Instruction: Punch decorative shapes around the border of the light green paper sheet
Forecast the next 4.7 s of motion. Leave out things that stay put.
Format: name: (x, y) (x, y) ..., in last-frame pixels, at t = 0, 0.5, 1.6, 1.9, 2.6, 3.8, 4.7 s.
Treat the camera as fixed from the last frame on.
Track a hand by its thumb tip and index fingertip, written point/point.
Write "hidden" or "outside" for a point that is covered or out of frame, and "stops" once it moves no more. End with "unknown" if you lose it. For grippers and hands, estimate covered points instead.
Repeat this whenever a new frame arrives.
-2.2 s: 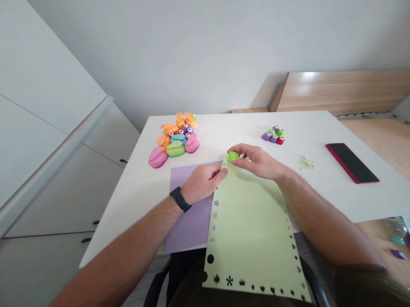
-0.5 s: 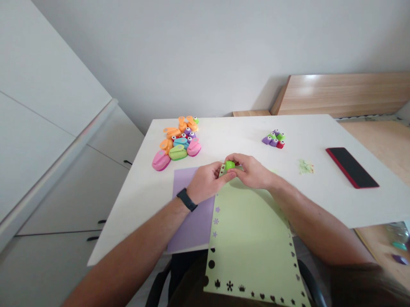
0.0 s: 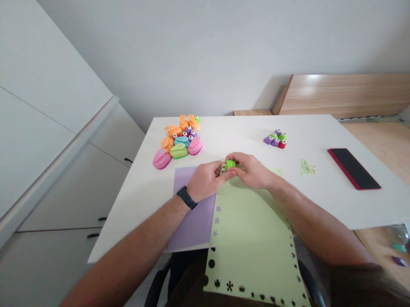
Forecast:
light green paper sheet: (252, 234) (253, 233) (250, 231) (250, 230) (249, 224) stops
green frog-shaped paper punch: (231, 165) (232, 161) (241, 151) (247, 147) (295, 149) hidden (286, 147)
left hand: (235, 173)/(227, 176) (233, 174)/(230, 171) (227, 170)/(219, 176) (226, 171)/(218, 177) (226, 171)/(218, 177) (226, 170)/(219, 176) (224, 168)/(216, 175)
right hand: (233, 169)/(226, 166) (232, 167)/(228, 161) (244, 151)/(239, 150) (251, 143)/(244, 148) (291, 145)/(293, 153) (295, 148)/(297, 156) (291, 147)/(286, 150)

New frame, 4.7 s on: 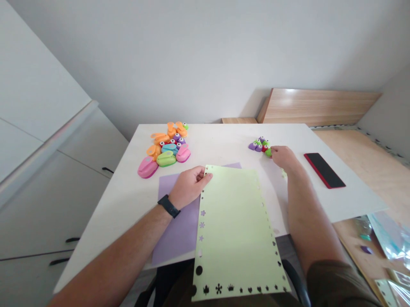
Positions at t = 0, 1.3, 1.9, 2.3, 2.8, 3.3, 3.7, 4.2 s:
light green paper sheet: (236, 226) (236, 227) (235, 226) (234, 226) (234, 228) (230, 229) (226, 222) (226, 223)
green frog-shaped paper punch: (268, 153) (268, 146) hidden hidden hidden (265, 145) stops
green frog-shaped paper punch: (186, 126) (186, 126) (186, 126) (186, 126) (186, 126) (186, 126) (186, 126) (195, 127)
right hand: (273, 153)/(269, 155) (269, 148)/(272, 143) (251, 143)/(260, 135) (252, 140)/(262, 133) (245, 142)/(258, 129) (198, 134)/(199, 124) (186, 127)/(183, 122) (197, 127)/(197, 125)

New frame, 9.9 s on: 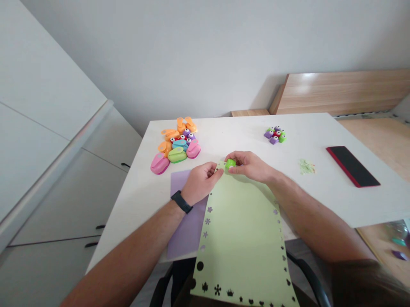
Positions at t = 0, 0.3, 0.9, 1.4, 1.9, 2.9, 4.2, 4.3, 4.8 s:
left hand: (224, 170)/(221, 175) (224, 171)/(221, 174) (225, 171)/(221, 175) (231, 175)/(223, 174) (231, 175)/(222, 175) (232, 175)/(220, 177) (233, 178)/(226, 168) (232, 177)/(226, 169) (232, 175)/(229, 168)

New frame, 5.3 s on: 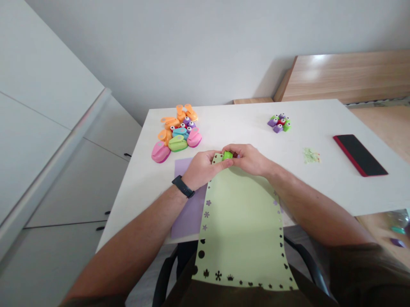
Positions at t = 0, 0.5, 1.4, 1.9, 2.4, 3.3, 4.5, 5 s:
green frog-shaped paper punch: (227, 156) (227, 157) (228, 156) (229, 151) (234, 145) (236, 141) (241, 136) (242, 136)
left hand: (234, 162)/(231, 158) (232, 163)/(229, 158) (232, 165)/(228, 156) (227, 162)/(225, 161) (224, 163)/(223, 164) (228, 179)/(230, 176) (227, 176)/(223, 177) (224, 167)/(213, 173)
right hand: (230, 162)/(223, 159) (231, 162)/(223, 159) (230, 163)/(223, 157) (229, 157)/(224, 150) (234, 144)/(230, 143) (236, 142)/(232, 140) (245, 125)/(234, 142) (246, 124)/(237, 142)

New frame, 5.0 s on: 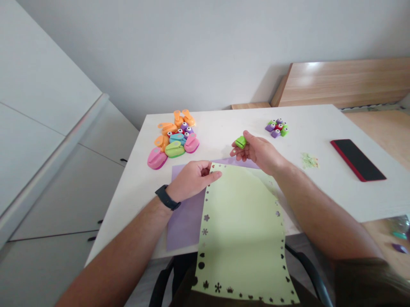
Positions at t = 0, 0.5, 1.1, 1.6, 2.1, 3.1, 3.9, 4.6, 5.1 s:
light green paper sheet: (243, 229) (241, 229) (241, 231) (241, 233) (240, 232) (241, 233) (237, 231) (233, 232) (237, 230)
green frog-shaped paper punch: (240, 142) (259, 139) (304, 150) (296, 145) (287, 137) stops
purple frog-shaped paper punch: (190, 131) (190, 131) (190, 131) (190, 131) (190, 131) (190, 131) (190, 131) (193, 126) (226, 146)
left hand: (222, 174)/(211, 180) (223, 173)/(216, 176) (222, 173)/(214, 177) (223, 173)/(218, 176) (222, 173)/(217, 176) (222, 173)/(213, 178) (219, 171)/(210, 175) stops
right hand: (244, 130)/(235, 148) (259, 126)/(253, 147) (302, 140)/(300, 152) (295, 139)/(295, 146) (289, 130)/(290, 140) (315, 156)/(312, 153) (209, 135)/(211, 133) (192, 125)/(196, 126) (230, 147)/(227, 141)

